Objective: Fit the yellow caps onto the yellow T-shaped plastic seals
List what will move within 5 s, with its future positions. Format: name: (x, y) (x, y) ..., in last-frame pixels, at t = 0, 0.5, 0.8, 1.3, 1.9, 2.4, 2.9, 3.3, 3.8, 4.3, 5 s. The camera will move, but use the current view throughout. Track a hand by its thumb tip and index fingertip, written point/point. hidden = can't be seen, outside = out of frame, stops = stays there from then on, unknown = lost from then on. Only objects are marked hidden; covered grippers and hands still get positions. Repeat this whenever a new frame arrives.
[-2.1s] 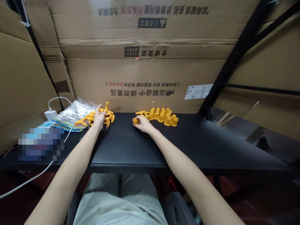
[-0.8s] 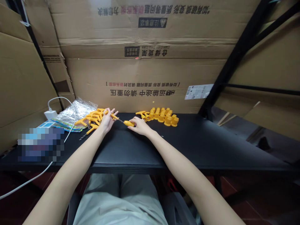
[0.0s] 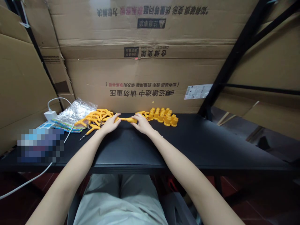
yellow T-shaped seal with metal spiral: (119, 119) (119, 120) (118, 120) (119, 120) (119, 119) (118, 119) (119, 119) (118, 119) (118, 119) (118, 120) (124, 113)
yellow cap: (132, 120) (131, 120) (130, 119) (131, 120) (131, 119) (130, 119) (130, 119) (129, 118) (129, 118) (129, 119) (135, 113)
left hand: (121, 119)/(121, 115) (118, 122)/(121, 118) (116, 122)/(118, 118) (117, 122)/(119, 118) (117, 122)/(119, 118) (116, 122)/(118, 117) (117, 121)/(119, 117) (119, 122)/(118, 118) (121, 122)/(118, 118) (121, 122)/(118, 118) (119, 119)/(115, 106)
right hand: (131, 123)/(129, 119) (131, 122)/(128, 117) (132, 124)/(131, 117) (134, 112)/(136, 124) (132, 114)/(135, 123) (131, 121)/(133, 118) (132, 113)/(134, 122) (131, 121)/(131, 115) (131, 120)/(132, 116) (131, 119)/(133, 118) (136, 115)/(139, 111)

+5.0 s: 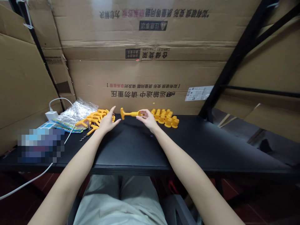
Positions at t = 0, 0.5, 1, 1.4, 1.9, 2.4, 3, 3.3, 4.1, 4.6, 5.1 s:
yellow T-shaped seal with metal spiral: (125, 114) (139, 113) (138, 113) (136, 113) stops
yellow cap: (135, 114) (140, 118) (140, 119) (138, 119) (138, 119) (138, 119) (138, 119) (138, 119) (138, 119) (138, 119) hidden
yellow T-shaped seal with metal spiral: hidden hidden hidden hidden hidden hidden hidden (98, 124) (98, 123) (96, 109) (110, 115)
yellow cap: (162, 119) (162, 119) (162, 119) (162, 119) (161, 119) (161, 119) (152, 124) (140, 125) (138, 125) (137, 124) (129, 124)
left hand: (119, 120)/(115, 107) (116, 119)/(116, 115) (117, 120)/(117, 116) (117, 120)/(118, 117) (117, 121)/(118, 118) (116, 120)/(118, 119) (103, 118)/(105, 115) (103, 119)/(103, 118) (99, 127)/(98, 121) (100, 108)/(99, 105) (106, 107)/(105, 111)
right hand: (136, 116)/(139, 112) (143, 120)/(137, 117) (144, 120)/(144, 119) (140, 124)/(140, 122) (153, 120)/(149, 114) (156, 118)/(153, 115) (149, 121)/(150, 118) (138, 124)/(141, 122) (134, 129)/(139, 127) (134, 128)/(138, 126) (128, 127)/(127, 123)

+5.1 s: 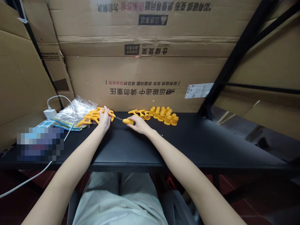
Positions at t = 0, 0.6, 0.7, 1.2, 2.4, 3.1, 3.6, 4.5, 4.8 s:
yellow T-shaped seal with metal spiral: (109, 113) (119, 115) (121, 117) stops
left hand: (105, 105)/(104, 109) (119, 113)/(119, 112) (120, 116)/(121, 112) (118, 119)/(119, 114) (117, 120)/(119, 116) (119, 120)/(118, 117) (120, 121)/(118, 118) stops
right hand: (128, 125)/(126, 121) (131, 121)/(129, 117) (132, 121)/(130, 117) (131, 121)/(128, 116) (132, 112)/(134, 121) (132, 120)/(130, 113) (130, 119)/(132, 120) (131, 113)/(133, 121) (131, 113)/(133, 121)

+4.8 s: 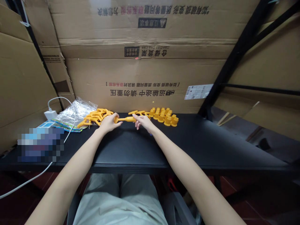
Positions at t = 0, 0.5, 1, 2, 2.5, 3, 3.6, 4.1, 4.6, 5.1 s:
yellow T-shaped seal with metal spiral: (120, 119) (138, 106) (131, 113) stops
yellow cap: (131, 119) (144, 112) (134, 118) stops
yellow T-shaped seal with metal spiral: hidden hidden hidden (98, 121) (98, 120) (102, 110) (117, 123) (120, 121) stops
yellow cap: (167, 121) (167, 121) (167, 121) (148, 123) (138, 124) (136, 121) (134, 122) stops
left hand: (122, 122)/(119, 118) (122, 123)/(122, 117) (122, 124)/(122, 122) (98, 125)/(102, 124) (100, 122)/(101, 121) (105, 110)/(105, 107) (119, 124)/(119, 124) (122, 122)/(122, 121) (120, 122)/(122, 118) (119, 122)/(120, 119)
right hand: (131, 114)/(133, 122) (140, 114)/(142, 109) (135, 121)/(132, 117) unknown

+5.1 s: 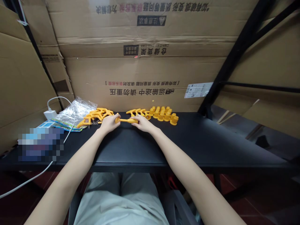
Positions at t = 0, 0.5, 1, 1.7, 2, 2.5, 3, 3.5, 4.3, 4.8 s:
yellow T-shaped seal with metal spiral: (120, 120) (119, 118) (118, 117) (118, 116) (119, 118) (118, 118) (118, 118) (124, 108) (126, 113) (128, 112)
yellow cap: (133, 121) (131, 119) (131, 117) (131, 116) (131, 118) (129, 118) (129, 118) (136, 111) (130, 117) (130, 117)
left hand: (119, 122)/(120, 118) (117, 120)/(118, 116) (118, 120)/(118, 116) (117, 119)/(118, 115) (118, 120)/(118, 116) (118, 120)/(117, 116) (119, 121)/(117, 117) (119, 118)/(116, 106) (119, 121)/(120, 116) (120, 121)/(121, 118)
right hand: (132, 124)/(129, 119) (131, 117)/(133, 121) (134, 113)/(131, 119) (131, 116)/(131, 115) (132, 113)/(132, 122) (131, 120)/(130, 114) (131, 120)/(130, 115) (137, 112)/(139, 109) (132, 119)/(127, 117) (129, 123)/(126, 116)

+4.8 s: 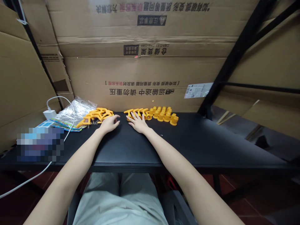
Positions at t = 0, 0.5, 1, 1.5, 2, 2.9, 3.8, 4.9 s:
yellow T-shaped seal with metal spiral: hidden hidden hidden hidden hidden (95, 117) (109, 120) (117, 117)
yellow cap: (161, 117) (161, 117) (161, 117) (160, 117) (148, 122) (137, 123) (136, 122) (134, 119)
left hand: (119, 121)/(121, 118) (119, 121)/(121, 119) (119, 121)/(120, 119) (118, 121)/(120, 120) (103, 117)/(104, 117) (98, 115)/(98, 113) (109, 121)/(110, 119) (116, 118)/(116, 117)
right hand: (129, 123)/(126, 116) (131, 122)/(128, 119) (132, 121)/(129, 119) (157, 117)/(158, 110) (146, 122)/(146, 118) (135, 125)/(137, 125) (134, 125)/(137, 124) (135, 122)/(134, 118)

